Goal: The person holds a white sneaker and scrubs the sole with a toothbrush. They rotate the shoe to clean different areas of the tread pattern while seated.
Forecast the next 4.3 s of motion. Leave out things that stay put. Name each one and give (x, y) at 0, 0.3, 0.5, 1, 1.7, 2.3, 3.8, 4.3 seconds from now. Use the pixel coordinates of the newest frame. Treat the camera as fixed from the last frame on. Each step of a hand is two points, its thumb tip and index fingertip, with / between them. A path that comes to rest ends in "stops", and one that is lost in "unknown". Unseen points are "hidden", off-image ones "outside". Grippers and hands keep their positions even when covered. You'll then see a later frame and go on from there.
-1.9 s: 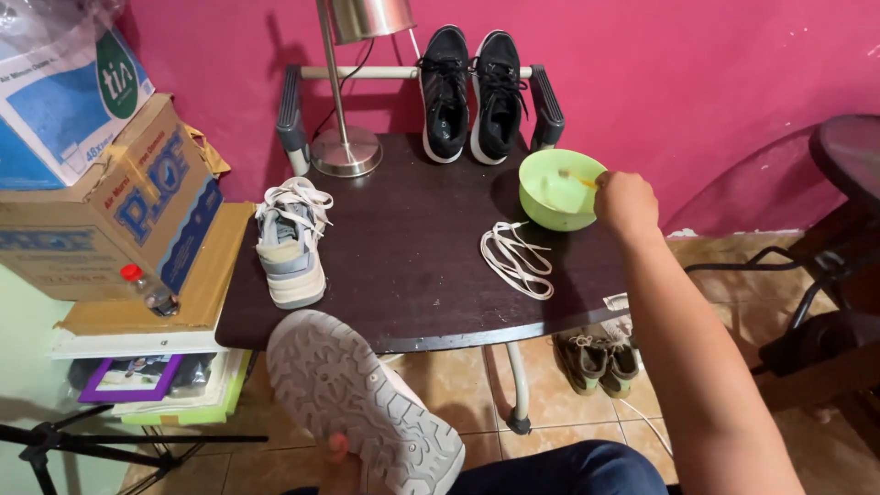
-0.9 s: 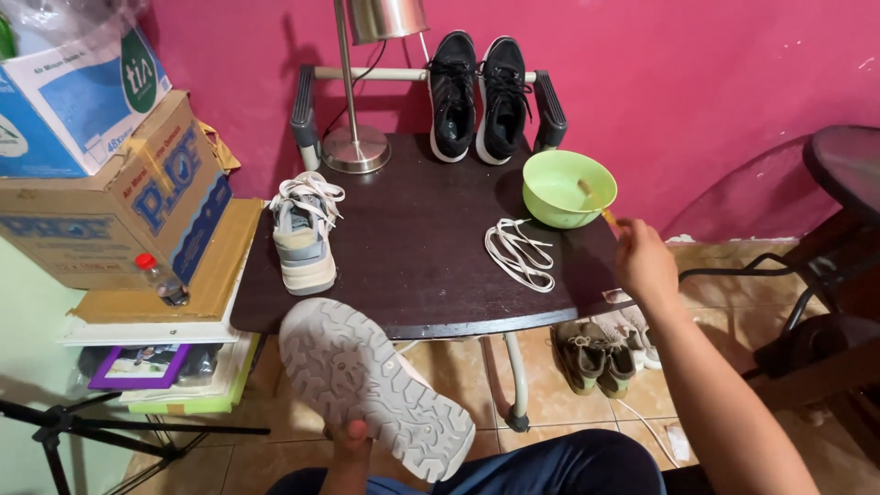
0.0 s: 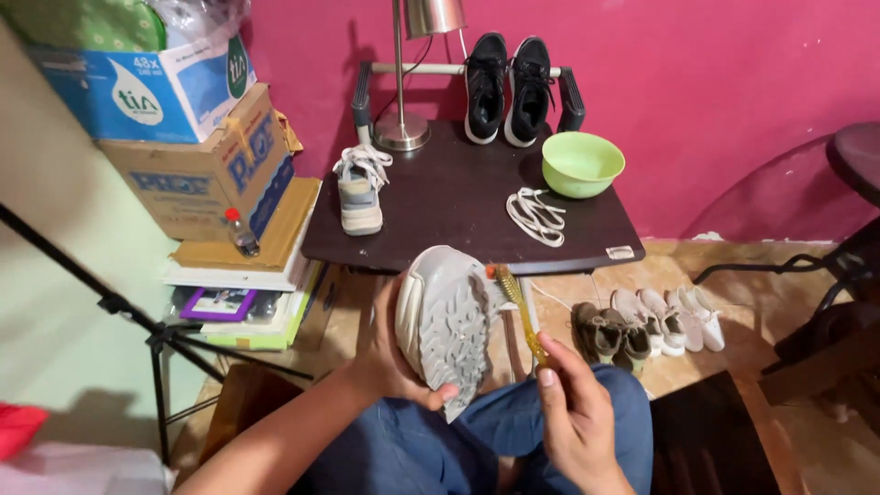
white sneaker with grey treaded sole: (445, 327) (426, 358) (425, 371) (415, 384) (410, 360) (416, 358) (404, 375) (407, 390)
yellow toothbrush: (524, 313) (475, 340) (470, 335) (464, 342) (447, 315) (461, 323) (443, 344) (483, 342)
left hand: (449, 389)/(398, 279) (430, 419)/(374, 307) (429, 431)/(371, 317) (419, 451)/(361, 334) (413, 406)/(369, 309) (412, 412)/(392, 316) (400, 414)/(358, 310) (394, 433)/(368, 324)
right hand: (548, 376)/(547, 340) (507, 397)/(500, 361) (503, 395)/(496, 355) (496, 401)/(490, 360) (485, 369)/(469, 335) (518, 342)/(487, 329) (492, 385)/(474, 354) (550, 379)/(520, 356)

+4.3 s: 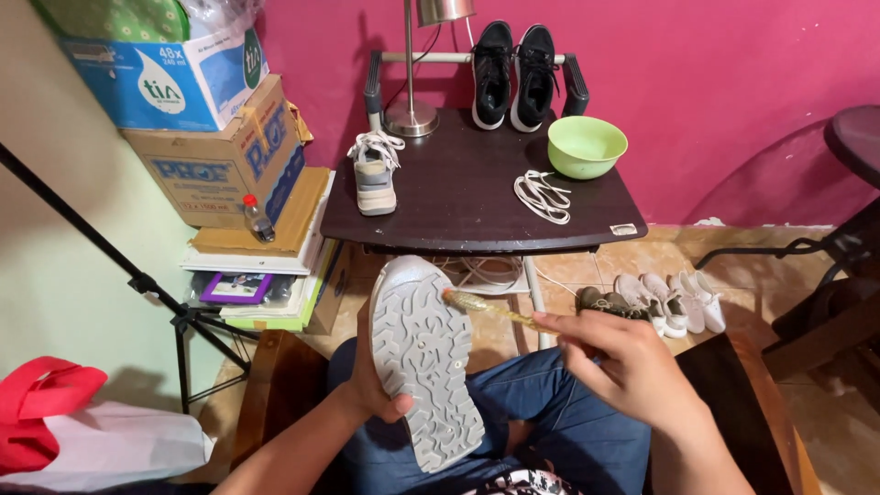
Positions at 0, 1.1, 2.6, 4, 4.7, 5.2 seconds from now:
white sneaker with grey treaded sole: (425, 362) (440, 365) (445, 376) (457, 380) (461, 381) (453, 370)
yellow toothbrush: (498, 311) (493, 314) (519, 301) (511, 301) (487, 314) (491, 315)
left hand: (414, 402)/(383, 299) (434, 409)/(392, 301) (424, 405)/(407, 294) (444, 413)/(434, 296) (449, 410)/(437, 299) (449, 395)/(424, 287)
right hand: (566, 345)/(535, 323) (554, 355)/(533, 327) (560, 320)/(537, 301) (570, 296)/(544, 286) (532, 310)/(518, 298) (529, 323)/(516, 306)

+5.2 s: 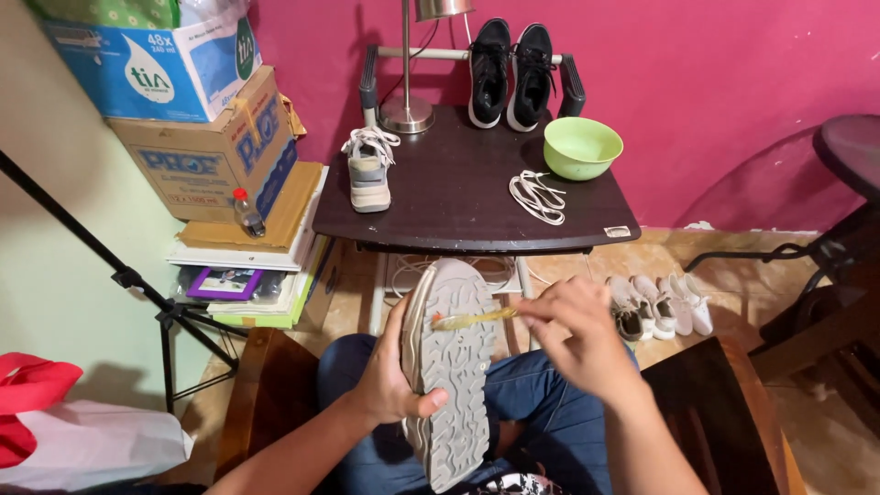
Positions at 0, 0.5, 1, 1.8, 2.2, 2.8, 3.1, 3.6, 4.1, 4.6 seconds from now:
white sneaker with grey treaded sole: (448, 371) (443, 361) (443, 372) (438, 361) (438, 363) (429, 370) (425, 366) (425, 365) (427, 369) (432, 368)
yellow toothbrush: (487, 316) (479, 312) (472, 322) (493, 313) (486, 315) (514, 302) (494, 324) (512, 314) (507, 308) (507, 306)
left hand: (444, 397)/(420, 287) (446, 389)/(403, 285) (427, 395)/(418, 288) (423, 385)/(395, 284) (428, 386)/(399, 284) (409, 399)/(386, 288) (406, 396)/(377, 286) (403, 394)/(379, 290) (403, 401)/(381, 290) (414, 394)/(386, 288)
right hand: (526, 325)/(513, 308) (516, 324)/(509, 311) (526, 324)/(507, 310) (534, 322)/(522, 307) (526, 326)/(519, 313) (553, 313)/(547, 300) (535, 333)/(527, 314) (559, 323)/(551, 311) (549, 321)/(544, 303) (563, 317)/(547, 301)

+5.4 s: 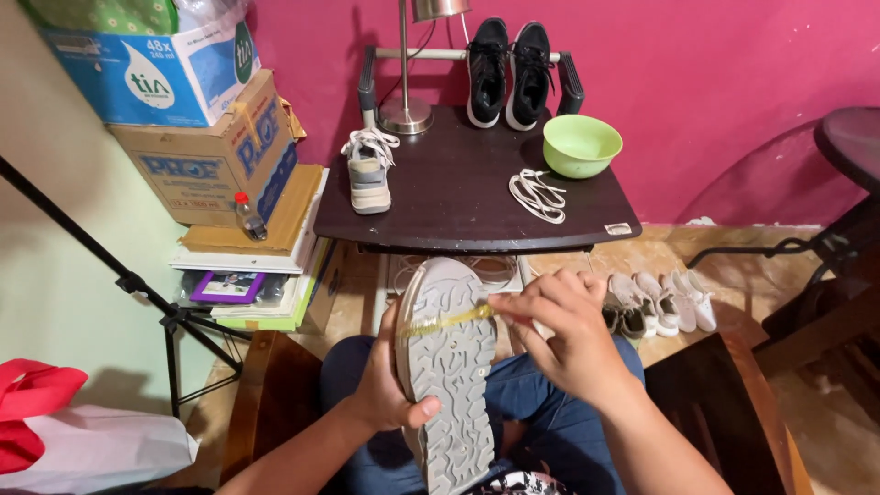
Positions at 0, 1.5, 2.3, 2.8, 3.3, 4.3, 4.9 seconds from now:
white sneaker with grey treaded sole: (447, 375) (439, 365) (430, 360) (430, 361) (430, 358) stops
yellow toothbrush: (458, 318) (486, 300) (474, 331) (500, 326) (493, 327) (496, 316) (528, 305)
left hand: (437, 398)/(409, 294) (430, 374)/(401, 283) (408, 375)/(387, 287) (411, 377)/(391, 290) (412, 371)/(386, 285) (391, 381)/(364, 287) (404, 373)/(371, 284)
right hand: (509, 318)/(491, 303) (533, 308)/(519, 295) (515, 343)/(507, 326) (538, 342)/(532, 321) (550, 339)/(531, 323) (531, 324)/(522, 312) (560, 316)/(553, 303)

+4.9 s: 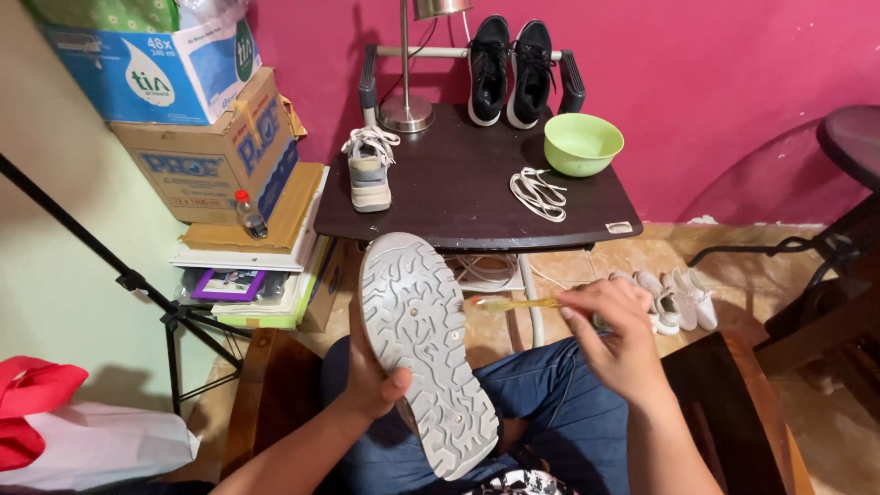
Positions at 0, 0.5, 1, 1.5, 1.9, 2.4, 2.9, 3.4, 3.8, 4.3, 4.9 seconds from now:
white sneaker with grey treaded sole: (425, 355) (435, 357) (437, 361) (439, 363) (442, 366) (446, 367) (449, 373) (450, 373) (452, 377) (446, 368) (441, 360)
yellow toothbrush: (529, 302) (493, 317) (481, 317) (470, 340) (467, 337) (467, 331) (505, 309) (485, 316) (470, 324) (455, 335) (491, 308)
left hand: (405, 372)/(371, 282) (419, 369)/(389, 282) (422, 368)/(397, 282) (425, 366)/(396, 283) (430, 369)/(403, 285) (440, 364)/(411, 285) (448, 371)/(424, 286) (444, 376)/(432, 290) (445, 377)/(431, 290) (436, 373)/(415, 284) (427, 368)/(402, 281)
right hand: (561, 314)/(555, 300) (535, 325)/(524, 309) (523, 324)/(514, 312) (511, 346)/(499, 326) (511, 342)/(500, 329) (514, 332)/(501, 319) (549, 303)/(533, 297) (527, 310)/(510, 300) (510, 325)/(497, 313) (498, 332)/(483, 320) (525, 323)/(518, 305)

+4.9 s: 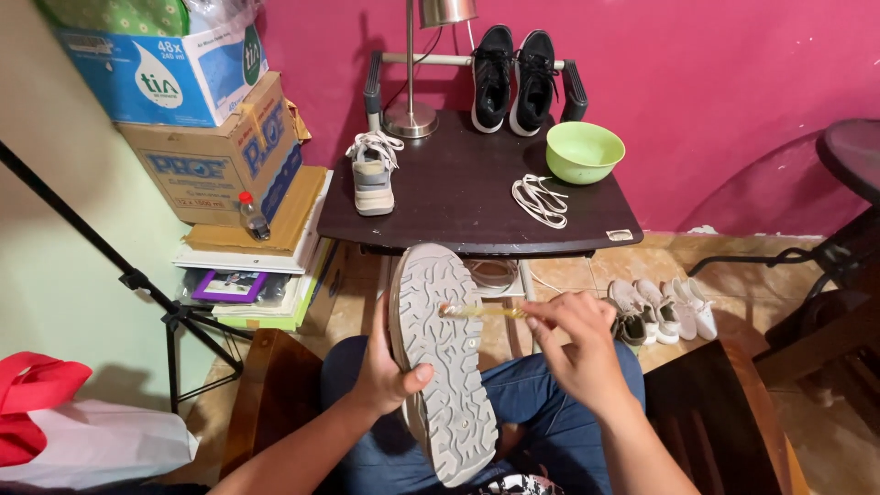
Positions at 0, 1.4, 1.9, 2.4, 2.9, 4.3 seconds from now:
yellow toothbrush: (492, 311) (487, 360) (490, 379) (487, 382) (487, 395) (479, 356)
left hand: (428, 369)/(404, 283) (412, 369)/(391, 285) (416, 376)/(397, 288) (405, 374)/(394, 282) (397, 371)/(385, 284) (396, 370)/(380, 282)
right hand: (526, 325)/(519, 308) (527, 363)/(511, 347) (532, 378)/(515, 360) (529, 386)/(513, 364) (531, 389)/(512, 373) (523, 369)/(510, 342)

